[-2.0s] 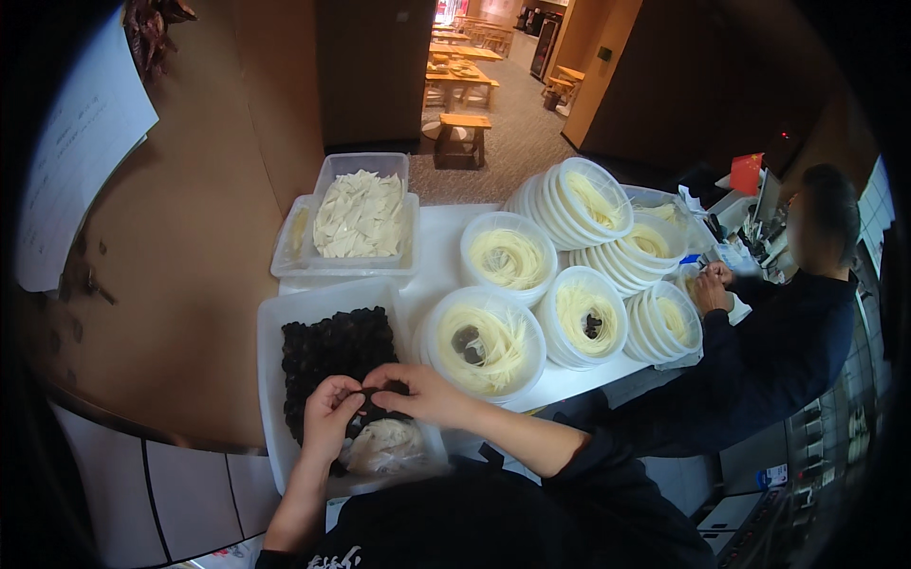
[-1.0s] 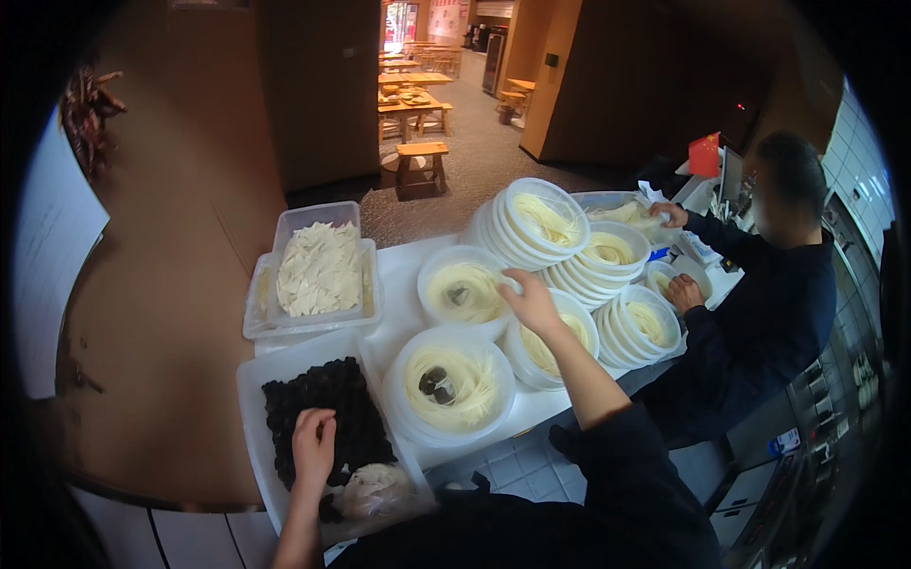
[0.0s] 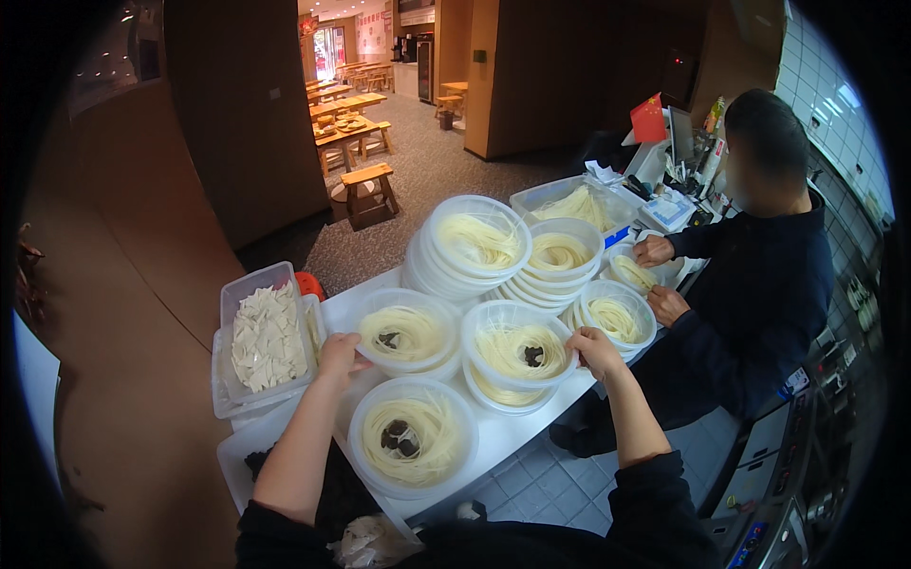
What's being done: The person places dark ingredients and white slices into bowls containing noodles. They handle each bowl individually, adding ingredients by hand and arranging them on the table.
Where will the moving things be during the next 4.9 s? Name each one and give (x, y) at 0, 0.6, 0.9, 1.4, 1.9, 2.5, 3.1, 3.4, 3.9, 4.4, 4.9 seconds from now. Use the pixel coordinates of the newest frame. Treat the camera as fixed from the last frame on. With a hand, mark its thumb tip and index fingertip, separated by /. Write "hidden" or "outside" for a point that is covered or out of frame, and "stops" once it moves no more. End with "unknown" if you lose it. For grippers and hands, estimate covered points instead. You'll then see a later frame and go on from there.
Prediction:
plastic bowl of noodles: (520, 346) (410, 422) (418, 422) (410, 422) (419, 425) stops
plastic bowl of noodles: (401, 330) (411, 444) hidden hidden hidden hidden hidden hidden hidden hidden hidden
stack of noodle bowls: (475, 242) (475, 242) (475, 242) (475, 242) (473, 232) (531, 334) (522, 351) stops
stack of noodle bowls: (444, 275) (444, 275) (444, 275) (444, 275) (444, 275) (444, 275) (444, 275) (444, 275) (461, 257) (453, 248) (458, 232)
left hand: (360, 334)/(361, 338) (344, 437)/(355, 435) (357, 437)/(356, 435) (349, 444)/(343, 411) (357, 443)/(350, 411) (358, 441)/(349, 413) (341, 413)/(339, 397) (365, 309)/(367, 304) (414, 235)/(419, 241) (406, 243)/(411, 253) (411, 241)/(414, 247)
right hand: (567, 341)/(565, 343) (469, 392)/(472, 388) (474, 398)/(477, 396) (528, 313)/(532, 312) (494, 249)/(489, 252) (577, 353)/(568, 351) (562, 337)/(574, 329) (516, 269)/(514, 277) (492, 278)/(504, 295) (481, 255)/(476, 265) (494, 244)/(487, 250)

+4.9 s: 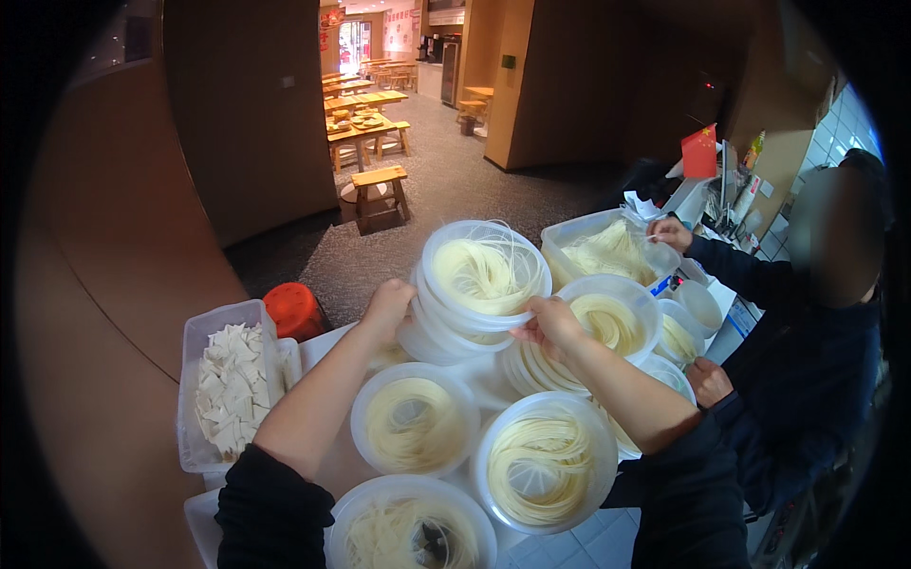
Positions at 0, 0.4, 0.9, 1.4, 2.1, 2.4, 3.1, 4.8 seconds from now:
plastic bowl of noodles: (411, 532) (411, 532) (411, 532) (411, 532) (414, 549) (400, 551) (411, 530) (420, 534)
plastic bowl of noodles: (414, 420) (414, 420) (409, 454) (355, 390) hidden hidden hidden hidden
stack of noodle bowls: (544, 462) (544, 462) (544, 462) (544, 462) (543, 450) (509, 433) (433, 395) (433, 395)
stack of noodle bowls: (478, 282) (415, 349) (398, 392) (339, 326) stops
left hand: (417, 286)/(420, 292) (334, 380)/(341, 379) (337, 422)/(368, 426) (298, 359)/(307, 353) (363, 522)/(373, 478) (337, 532)/(344, 488) (311, 505)/(332, 487) (257, 402)/(246, 378)
right hand: (524, 304)/(514, 308) (491, 349)/(481, 340) (457, 376)/(450, 379) (381, 310)/(391, 314) (609, 479)/(597, 467) (577, 448)/(555, 436) (491, 471)/(464, 459) (596, 533)/(587, 532)

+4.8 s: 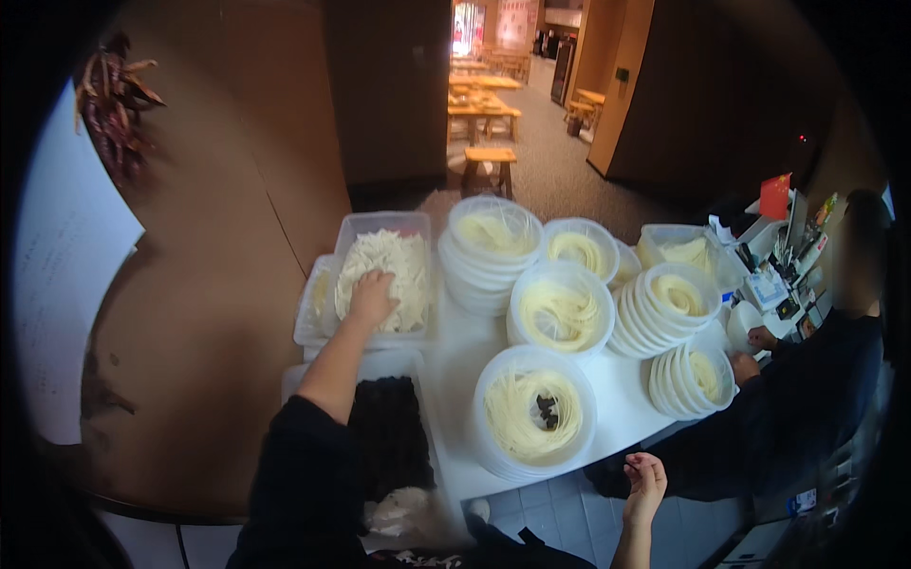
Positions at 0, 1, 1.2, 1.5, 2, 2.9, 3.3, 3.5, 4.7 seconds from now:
clear plastic bag of white slices: (403, 515) (403, 505) (407, 506) (412, 503) (402, 506) (388, 511) (377, 521) (385, 519) (373, 509)
left hand: (394, 297)/(392, 275) (399, 505)/(395, 493) (405, 512)/(399, 495) (406, 517)/(399, 506) (379, 508)/(373, 501) (364, 503)/(365, 508) (347, 513)/(365, 512) (377, 518)/(377, 520) (365, 507)/(354, 470)
right hand: (648, 458)/(641, 457) (416, 504)/(408, 492) (411, 504)/(406, 497) (408, 489)/(408, 487) (418, 499)/(415, 493) (422, 463)/(417, 458) (411, 497)/(405, 499) (423, 511)/(417, 506) (417, 483)/(391, 462)

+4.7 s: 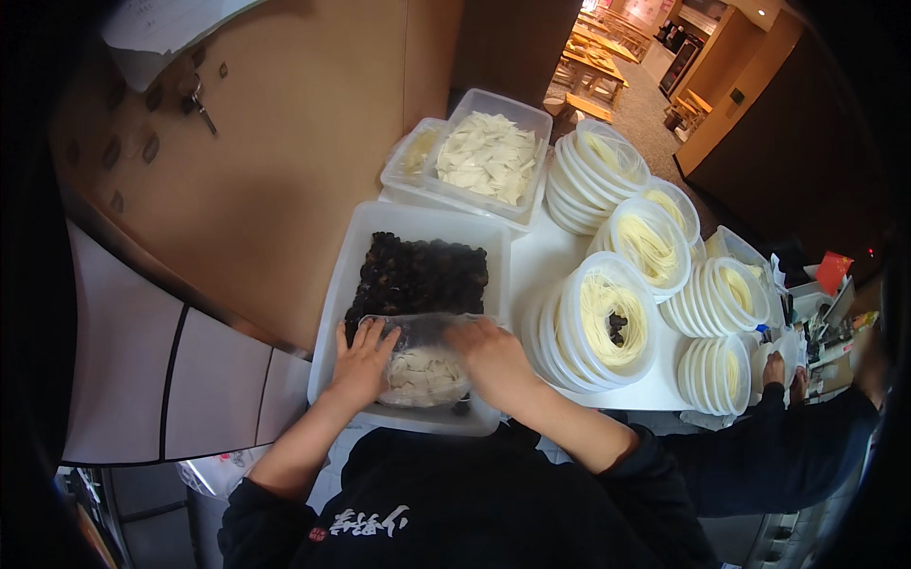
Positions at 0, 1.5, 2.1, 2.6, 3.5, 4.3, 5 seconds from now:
plastic bowl of noodles: (609, 319) (609, 319) (609, 319) (609, 319) (609, 319) (609, 319) (654, 316)
handful of white slices: hidden (430, 361) (425, 361) (439, 361) (462, 359) (451, 357) (460, 352)
small portion of white slices: hidden hidden hidden hidden hidden (626, 312) (656, 334)
left hand: (386, 375)/(394, 329) (397, 339)/(433, 339) (387, 333)/(433, 323) (399, 331)/(446, 325) (458, 345)/(475, 326) (442, 339)/(460, 329) (456, 354)/(467, 326)
right hand: (466, 358)/(450, 325) (452, 325)/(427, 325) (463, 347)/(459, 310) (469, 343)/(460, 320) (484, 362)/(473, 347) (621, 321)/(623, 310) (694, 350)/(692, 349)

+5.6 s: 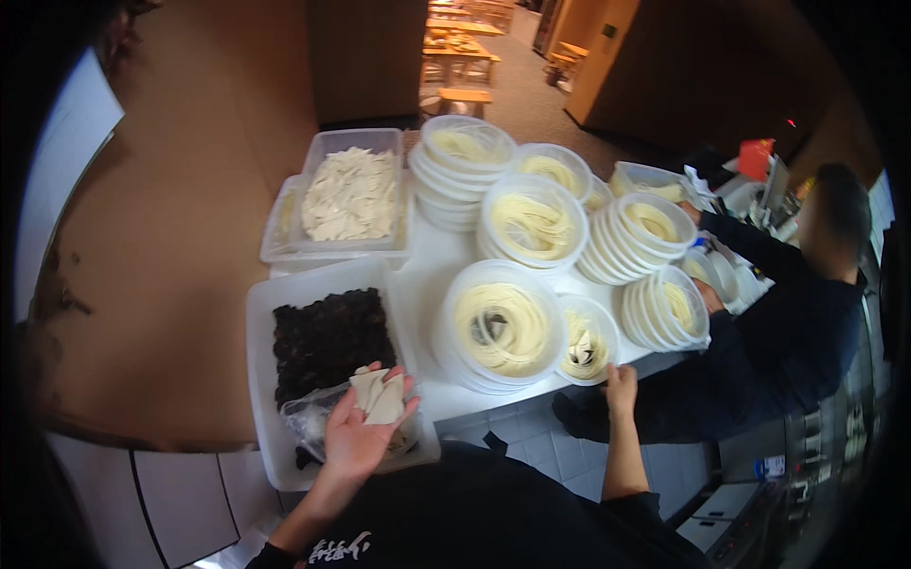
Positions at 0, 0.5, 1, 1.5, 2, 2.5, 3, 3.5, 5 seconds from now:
plastic bowl of noodles: (503, 321) (503, 321) (503, 321) (503, 321) (503, 321) (505, 319) (616, 338) (580, 334) (580, 334)
handful of white slices: (379, 394) (392, 393) (400, 395) (399, 397) (394, 396) (393, 397) (391, 398) (410, 395) (485, 335)
small portion of white slices: hidden hidden (430, 360) (410, 401) (505, 319) (499, 319) (606, 337) (569, 336) (569, 336)
left hand: (352, 387)/(377, 365) (363, 389)/(392, 368) (363, 390)/(393, 369) (366, 396)/(392, 373) (364, 392)/(395, 373) (372, 393)/(393, 374) (361, 395)/(392, 374) (358, 385)/(411, 374) (396, 401)/(412, 390)
right hand: (610, 365)/(616, 365) (410, 426)/(391, 408) (435, 343)/(418, 352) (406, 414)/(398, 396) (495, 335)/(501, 312) (558, 305)/(566, 301) (646, 361)/(648, 362) (492, 409)/(493, 375) (481, 351)/(475, 338)

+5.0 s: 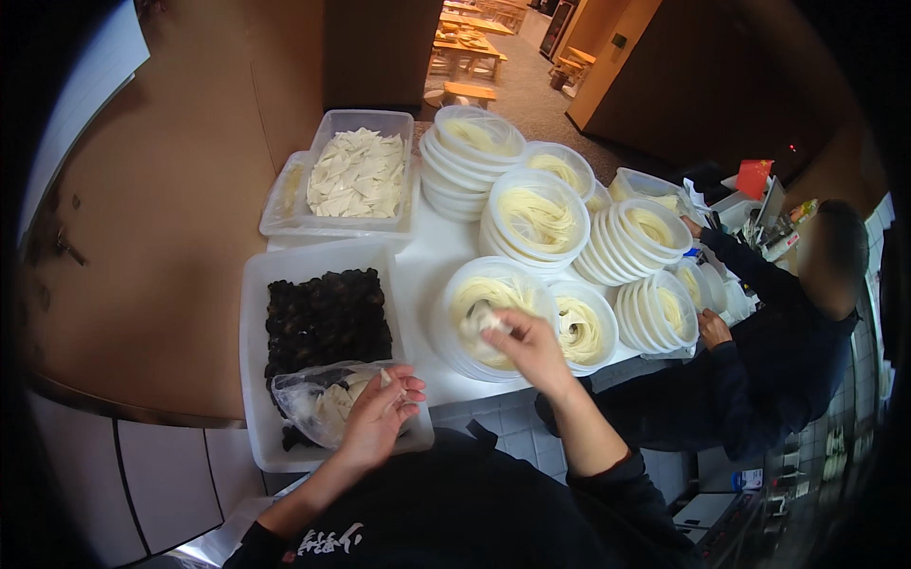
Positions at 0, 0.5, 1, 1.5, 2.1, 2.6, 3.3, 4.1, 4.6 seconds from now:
plastic bowl of noodles: (497, 313) (499, 315) (550, 318) (581, 319) stops
plastic bowl of noodles: hidden hidden (488, 321) (488, 321) (488, 321) (488, 321) (488, 321) (507, 310) (600, 328)
plastic bowl of noodles: hidden hidden hidden hidden hidden hidden hidden (465, 339) (494, 326)
handful of white slices: (483, 323) (488, 323) (529, 322) (566, 315) (570, 317) (570, 317) (570, 317) hidden hidden
small portion of white slices: hidden hidden hidden hidden hidden (373, 393) (503, 325) (513, 324) (594, 345)
left hand: (394, 383)/(410, 372) (336, 390)/(342, 389) (357, 408)/(357, 392) (352, 407)/(353, 397) (333, 391)/(335, 380) (345, 388)/(354, 377) (345, 391)/(351, 383) (336, 382)/(353, 372) (451, 320)/(455, 298)
right hand: (483, 336)/(477, 323) (547, 313)/(557, 305) (598, 324)/(602, 326) (609, 346)/(611, 351) (469, 413)/(452, 393) (377, 396)/(370, 376) (501, 318)/(504, 308) (561, 301)/(567, 304) (640, 346)/(642, 348)

